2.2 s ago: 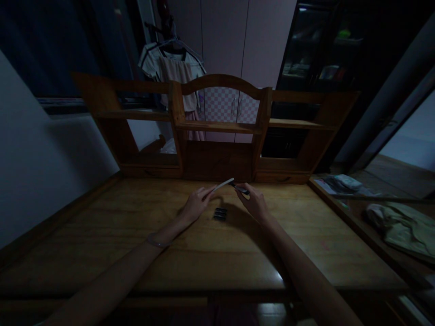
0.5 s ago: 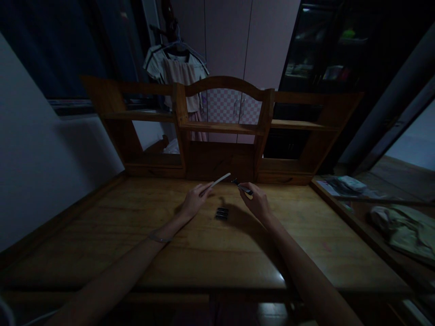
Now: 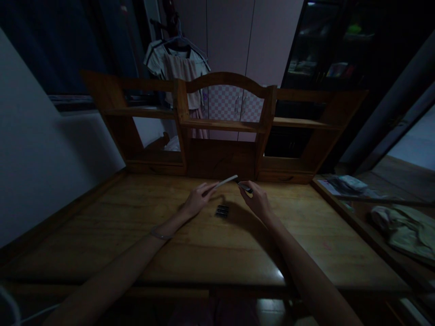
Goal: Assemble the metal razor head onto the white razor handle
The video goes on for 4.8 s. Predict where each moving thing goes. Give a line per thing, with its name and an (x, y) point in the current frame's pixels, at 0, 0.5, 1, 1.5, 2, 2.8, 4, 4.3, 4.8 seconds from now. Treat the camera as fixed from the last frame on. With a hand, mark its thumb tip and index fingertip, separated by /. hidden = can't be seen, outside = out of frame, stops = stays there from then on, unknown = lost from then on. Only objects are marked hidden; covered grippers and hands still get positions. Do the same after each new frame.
white stick with dark tip: (223, 182) (220, 184) (219, 183) (220, 186) (215, 185) (197, 211) (194, 216) stops
metal razor handle: (246, 187) (245, 189) (244, 189) (244, 188) (247, 186) (254, 184) (256, 184) (257, 183) (249, 181)
dark razor head cartridge: (222, 214) (222, 214) (222, 214) (222, 214) (222, 214) (222, 214) (224, 215) (225, 213) (218, 187)
left hand: (215, 191)/(219, 183) (213, 190)/(216, 186) (213, 190)/(216, 182) (215, 191)/(217, 188) (210, 189)/(210, 191) (202, 206)/(204, 195) (222, 219)/(224, 215) (224, 216)/(224, 211) (220, 192)/(217, 190)
right hand: (243, 189)/(240, 185) (242, 190)/(237, 184) (241, 191)/(237, 185) (242, 192)/(238, 187) (245, 188)/(242, 186) (252, 186)/(250, 184) (255, 186)/(252, 183) (256, 185)/(253, 182) (255, 181)/(250, 181)

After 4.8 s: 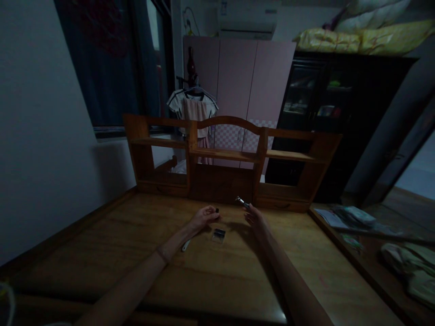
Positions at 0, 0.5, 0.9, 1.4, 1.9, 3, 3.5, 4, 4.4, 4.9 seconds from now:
metal razor handle: (245, 206) (235, 213) (236, 215) (230, 219) (231, 220) (234, 214) (232, 220) stops
dark razor head cartridge: (217, 210) (218, 210) (220, 211) (221, 215) (222, 217) (220, 214) (222, 216) stops
left hand: (219, 215)/(216, 213) (216, 215)/(216, 212) (217, 217)/(219, 211) (219, 217)/(222, 216) (220, 220)/(225, 222) (218, 215)/(223, 213) (220, 217)/(224, 217) stops
right hand: (251, 206)/(246, 206) (238, 214)/(234, 211) (238, 212)/(234, 220) (230, 218)/(231, 227) (230, 219)/(231, 227) (235, 214)/(235, 223) (229, 218)/(235, 230) (228, 221)/(234, 231) stops

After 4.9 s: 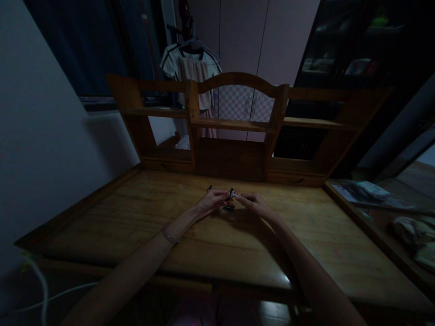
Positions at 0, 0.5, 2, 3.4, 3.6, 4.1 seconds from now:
white stick with dark tip: (207, 192) (207, 192) (203, 205) (284, 223) (309, 231) (323, 240)
metal razor handle: (241, 197) (241, 199) (255, 191) (337, 223) (343, 225) (348, 229)
clear razor cartridge tray: (228, 209) (228, 209) (228, 209) (287, 220) (309, 226) (322, 229)
dark razor head cartridge: (231, 193) (231, 194) (251, 177) (326, 216) (332, 217) (338, 219)
left hand: (229, 195)/(234, 195) (230, 196)/(235, 197) (203, 211)/(203, 212) (286, 232)/(286, 232) (312, 237)/(310, 237) (323, 236)/(320, 234)
right hand: (238, 197)/(243, 207) (237, 200)/(242, 210) (251, 186)/(250, 190) (334, 226)/(329, 223) (339, 226)/(335, 223) (344, 228)/(341, 221)

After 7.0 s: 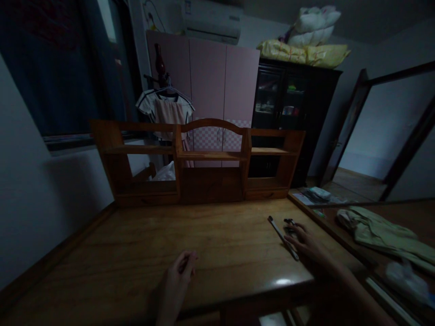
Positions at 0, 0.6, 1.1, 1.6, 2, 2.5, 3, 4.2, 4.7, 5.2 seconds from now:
white stick with dark tip: (283, 238) (247, 238) (215, 243) (219, 249) (207, 235) stops
metal razor handle: (292, 230) (246, 228) (220, 226) (220, 224) (242, 203) (242, 206) (237, 208) (232, 218) stops
clear razor cartridge tray: (290, 232) hidden hidden hidden (221, 225) (222, 223) (221, 228) stops
dark razor head cartridge: (288, 221) (240, 220) (212, 220) (213, 218) (235, 197) (242, 199) (231, 198) (224, 214) stops
left hand: (196, 254)/(196, 259) (196, 253)/(195, 261) (199, 250)/(200, 252) (213, 236)/(214, 233) (211, 214)/(211, 214) (224, 218)/(226, 220) (223, 213)/(224, 215) stops
right hand: (290, 238)/(287, 226) (245, 237)/(238, 224) (215, 227)/(214, 220) (218, 228)/(217, 220) (244, 202)/(241, 201) (242, 202)/(238, 203) (238, 213)/(235, 211) (231, 217)/(232, 223) stops

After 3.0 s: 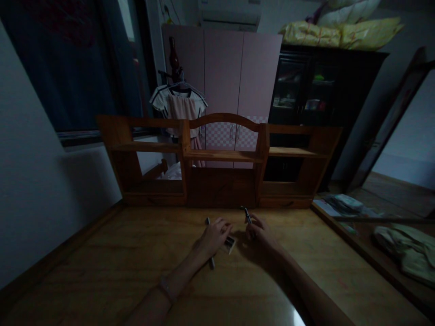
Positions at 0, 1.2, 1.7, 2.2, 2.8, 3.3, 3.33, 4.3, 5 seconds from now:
metal razor handle: (249, 220) (242, 233) stops
dark razor head cartridge: (243, 207) (233, 227) stops
right hand: (250, 227)/(246, 224) (241, 233)/(242, 239) (241, 235)/(246, 242) (241, 234)/(244, 239) (241, 233)/(244, 239) (241, 234)/(245, 240) (241, 234)/(244, 240) (240, 234)/(245, 240) (241, 234)/(243, 237)

